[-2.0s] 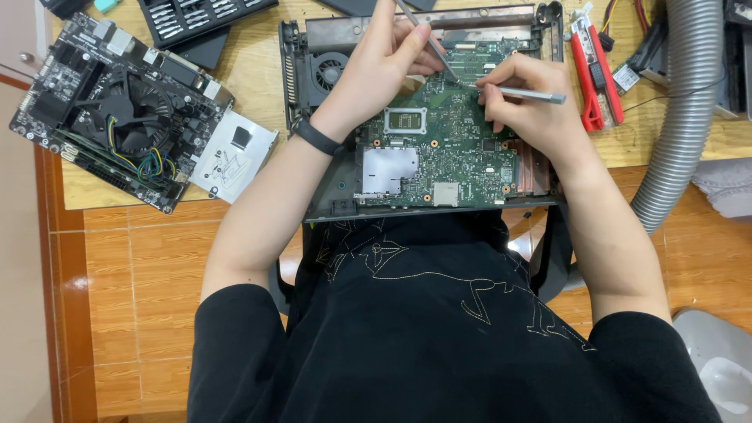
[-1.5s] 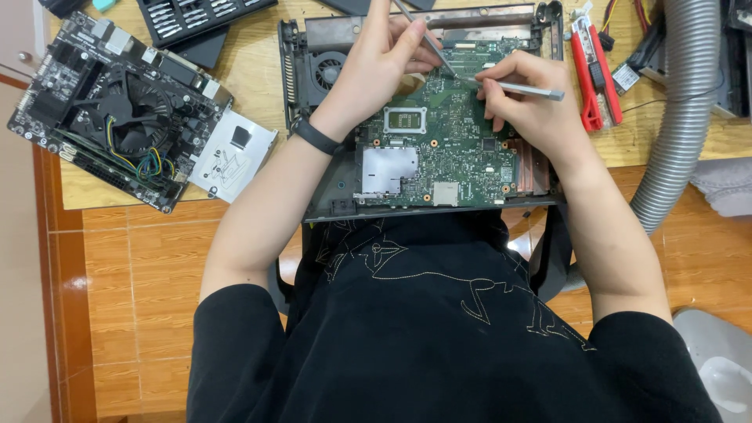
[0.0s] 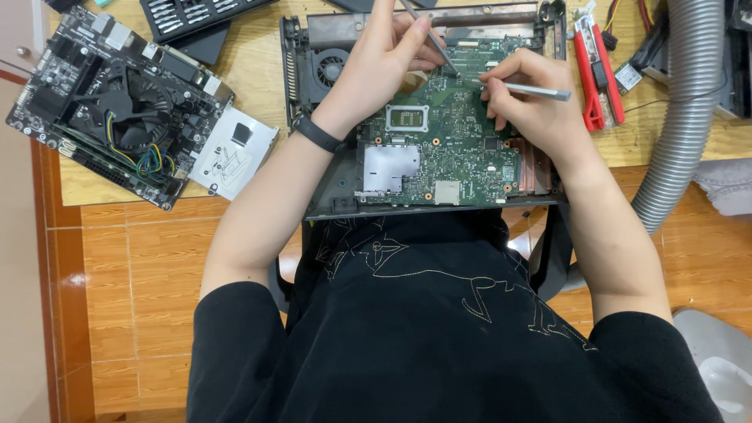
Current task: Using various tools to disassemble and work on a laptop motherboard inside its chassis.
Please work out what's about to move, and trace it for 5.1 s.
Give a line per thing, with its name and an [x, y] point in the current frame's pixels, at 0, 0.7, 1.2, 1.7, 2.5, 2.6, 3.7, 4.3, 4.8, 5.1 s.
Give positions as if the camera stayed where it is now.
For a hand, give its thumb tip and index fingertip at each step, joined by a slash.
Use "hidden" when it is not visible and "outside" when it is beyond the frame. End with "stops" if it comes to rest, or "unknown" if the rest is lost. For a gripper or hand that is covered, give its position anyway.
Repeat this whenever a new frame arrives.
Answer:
left hand: [423, 23]/outside [423, 23]/outside [422, 23]/[420, 5] [424, 23]/[421, 0] [422, 24]/[420, 7] [423, 24]/[420, 4] [423, 24]/[420, 6] [423, 25]/[421, 3] [423, 24]/[421, 6] [423, 25]/[421, 9]

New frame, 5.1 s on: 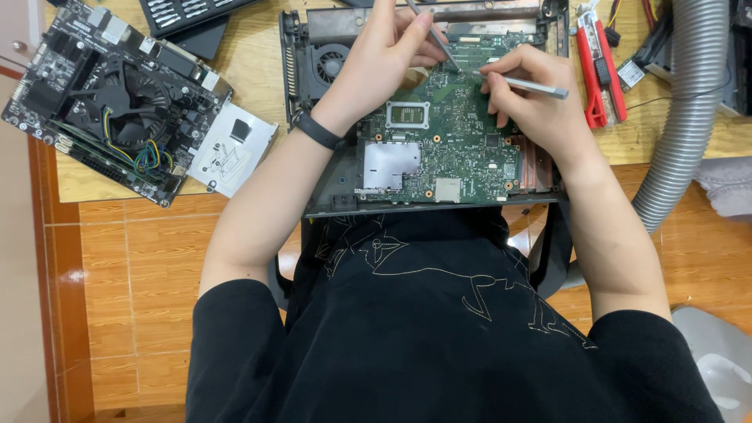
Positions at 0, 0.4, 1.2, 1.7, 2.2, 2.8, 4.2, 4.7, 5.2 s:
L-shaped metal hex key: [419, 15] [420, 15] [421, 15] [420, 14] [421, 17] [406, 10] [403, 9] stops
silver precision screwdriver: [521, 83] [521, 83] [521, 84] [522, 84] [521, 86] [530, 80] [505, 75] stops
left hand: [425, 18]/[422, 3] [426, 18]/[423, 2] [425, 18]/[422, 6] [425, 17]/[422, 5] [425, 19]/[422, 4] outside/[419, 18] [406, 4]/[414, 17] [405, 8]/outside [403, 7]/[400, 7]
right hand: [489, 77]/[486, 76] [490, 76]/[488, 74] [489, 77]/[488, 74] [489, 79]/[488, 75] [489, 81]/[488, 78] [496, 75]/[495, 74] [471, 75]/[469, 70] stops

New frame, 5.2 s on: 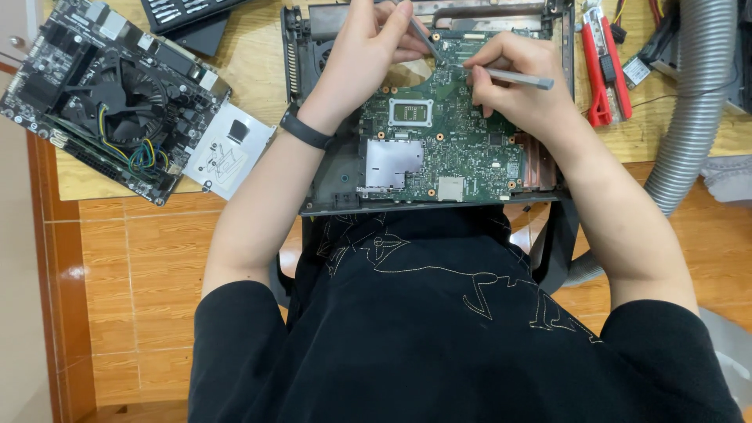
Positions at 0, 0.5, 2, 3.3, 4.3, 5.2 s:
L-shaped metal hex key: [399, 7] [401, 8] outside stops
left hand: [404, 7]/[401, 6] [406, 7]/outside [408, 5]/outside [408, 3]/outside [407, 3]/outside outside

